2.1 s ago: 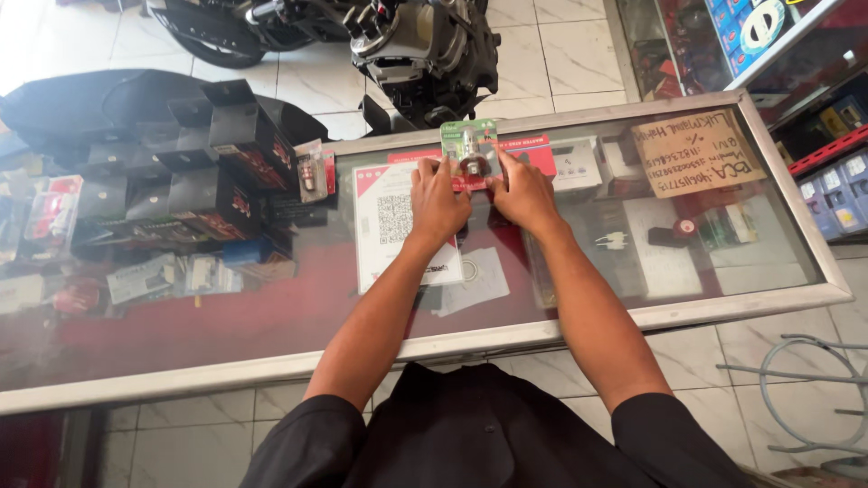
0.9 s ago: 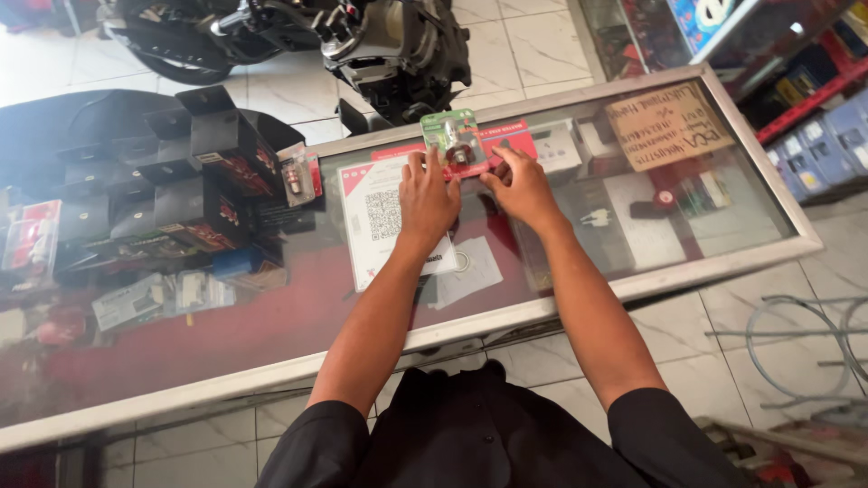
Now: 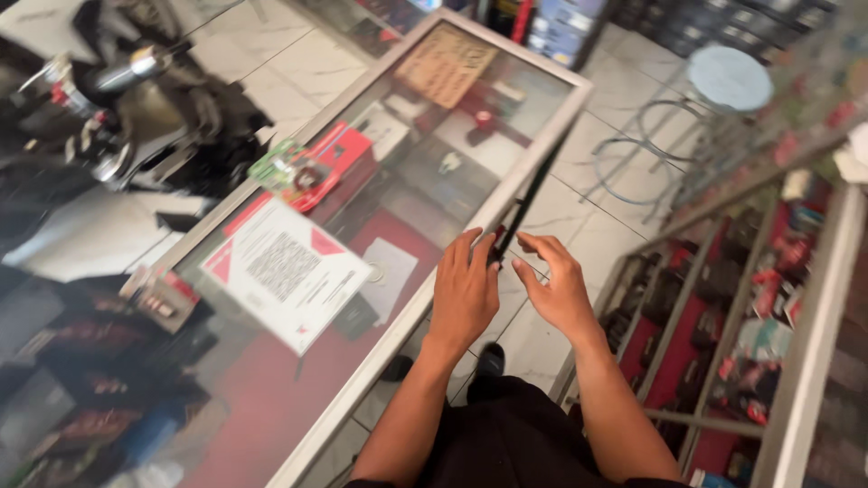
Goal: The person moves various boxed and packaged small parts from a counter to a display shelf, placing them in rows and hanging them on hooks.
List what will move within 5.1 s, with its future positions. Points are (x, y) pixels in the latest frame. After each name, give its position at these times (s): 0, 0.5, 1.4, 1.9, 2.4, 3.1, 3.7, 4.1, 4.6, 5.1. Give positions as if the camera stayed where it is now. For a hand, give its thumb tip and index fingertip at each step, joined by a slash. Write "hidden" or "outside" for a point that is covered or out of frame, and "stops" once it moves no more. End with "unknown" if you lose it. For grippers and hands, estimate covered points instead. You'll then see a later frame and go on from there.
green LED bulb blister pack: hidden hidden outside outside outside outside outside outside outside (673, 372)
left hand: (493, 268)/(489, 234) (600, 288)/(612, 258) outside outside outside outside outside outside outside (723, 388)/(722, 426)
right hand: (515, 261)/(518, 231) (612, 290)/(624, 261) outside outside outside outside outside outside outside (766, 483)/(755, 460)

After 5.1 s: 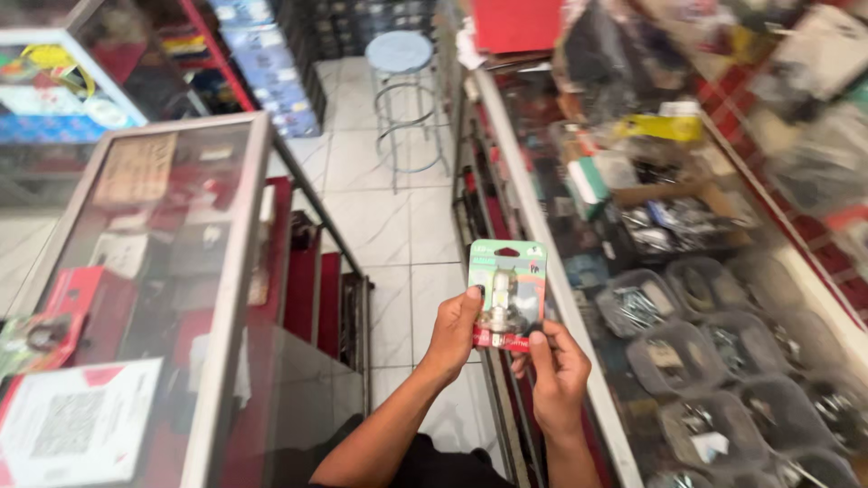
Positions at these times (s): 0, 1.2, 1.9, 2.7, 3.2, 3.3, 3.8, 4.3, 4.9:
green LED bulb blister pack: (506, 294) (198, 277) outside (11, 274) (16, 273) (15, 272) (15, 268) (31, 254) (31, 254)
left hand: (474, 288)/(497, 315) (176, 293)/(187, 304) (49, 299)/outside (44, 318)/(31, 325) (43, 317)/(34, 327) (42, 317)/(29, 329) (45, 314)/(25, 335) (40, 311)/(9, 335) (114, 255)/(55, 259)
right hand: (535, 335)/(527, 323) (229, 258)/(223, 264) (60, 239)/(39, 243) (72, 260)/(66, 267) (66, 258)/(72, 269) (65, 257)/(72, 269) (66, 254)/(78, 267) (68, 239)/(79, 249) (127, 242)/(103, 229)

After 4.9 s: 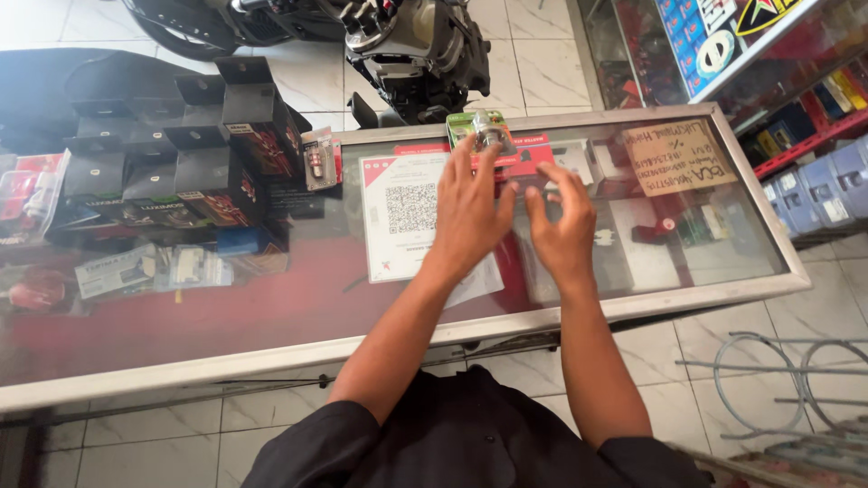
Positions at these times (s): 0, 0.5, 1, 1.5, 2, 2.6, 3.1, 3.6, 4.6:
left hand: (514, 187)/(497, 145) (568, 295)/(573, 248) (644, 398)/(668, 363) outside outside outside unknown
right hand: (531, 191)/(539, 166) (575, 293)/(585, 269) (647, 401)/(673, 383) outside outside outside unknown

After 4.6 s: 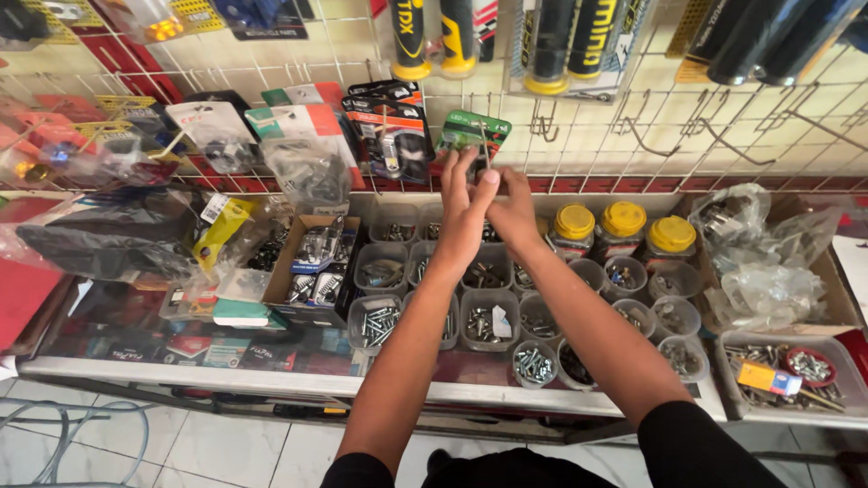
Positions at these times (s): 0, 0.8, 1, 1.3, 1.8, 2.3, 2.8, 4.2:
green LED bulb blister pack: (473, 149) (479, 162) (483, 181) (489, 213) (464, 274) (386, 365) outside outside
left hand: (491, 176)/(473, 147) (495, 178)/(459, 152) (497, 172)/(447, 148) (500, 170)/(490, 172) (451, 278)/(458, 286) (365, 416)/(375, 410) outside outside
right hand: (469, 189)/(485, 172) (494, 182)/(498, 180) (508, 193)/(508, 188) (521, 223)/(522, 215) (501, 276)/(496, 270) (420, 381)/(405, 374) outside outside

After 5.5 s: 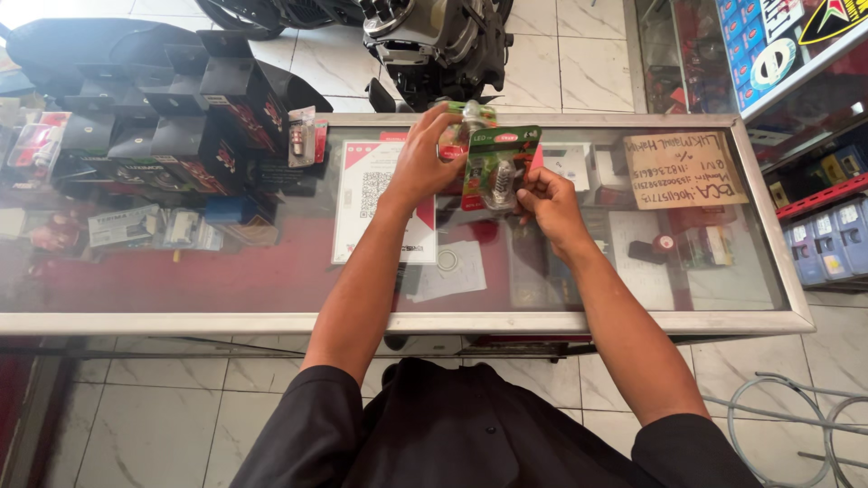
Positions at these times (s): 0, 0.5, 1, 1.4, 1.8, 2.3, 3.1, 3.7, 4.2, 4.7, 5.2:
green LED bulb blister pack: (454, 136) (450, 142) (455, 140) (457, 139) (456, 139) (453, 141) (448, 142) (445, 142) (445, 160) stops
green LED bulb blister pack: (467, 125) (463, 133) (465, 146) (469, 144) (469, 145) (475, 147) (467, 149) (468, 148) (472, 166) stops
green LED bulb blister pack: (498, 168) (496, 176) (488, 178) (488, 179) (482, 175) (481, 190) (480, 179) (476, 188) (478, 207) stops
left hand: (466, 155)/(460, 119) (459, 164)/(442, 137) (444, 173)/(442, 137) (441, 171)/(444, 137) (441, 169)/(447, 135) (438, 170)/(446, 135) (431, 170)/(438, 132) (432, 169)/(435, 132) (414, 171)/(419, 130) (536, 274)/(558, 235) (606, 390)/(644, 368)
right hand: (519, 193)/(520, 191) (523, 196)/(521, 194) (517, 202)/(519, 194) (513, 195)/(515, 189) (509, 197)/(512, 194) (510, 200)/(512, 192) (508, 192)/(510, 190) (510, 197)/(509, 189) (519, 193)/(517, 186) (572, 270)/(581, 248) (634, 398)/(657, 381)

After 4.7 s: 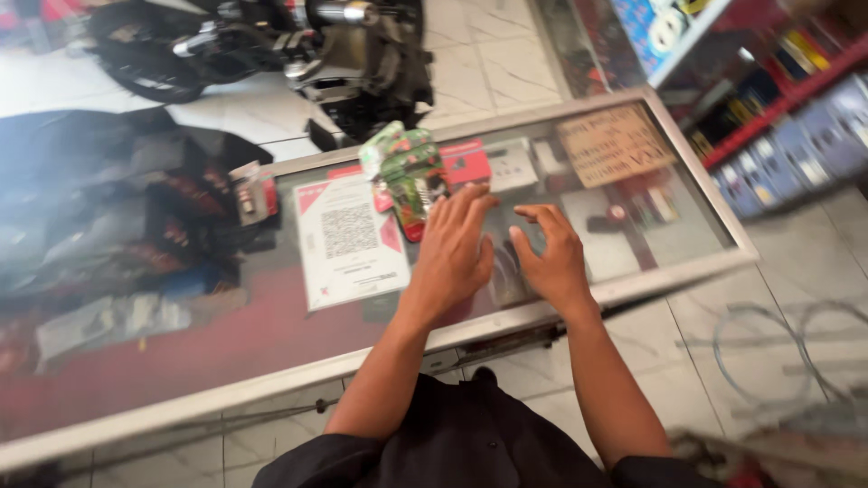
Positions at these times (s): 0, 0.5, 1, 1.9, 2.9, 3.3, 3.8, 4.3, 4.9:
left hand: (482, 240)/(491, 199) (570, 328)/(596, 298) (602, 379)/(634, 361) outside outside outside unknown
right hand: (515, 231)/(518, 208) (596, 329)/(611, 308) (621, 392)/(644, 376) outside outside unknown

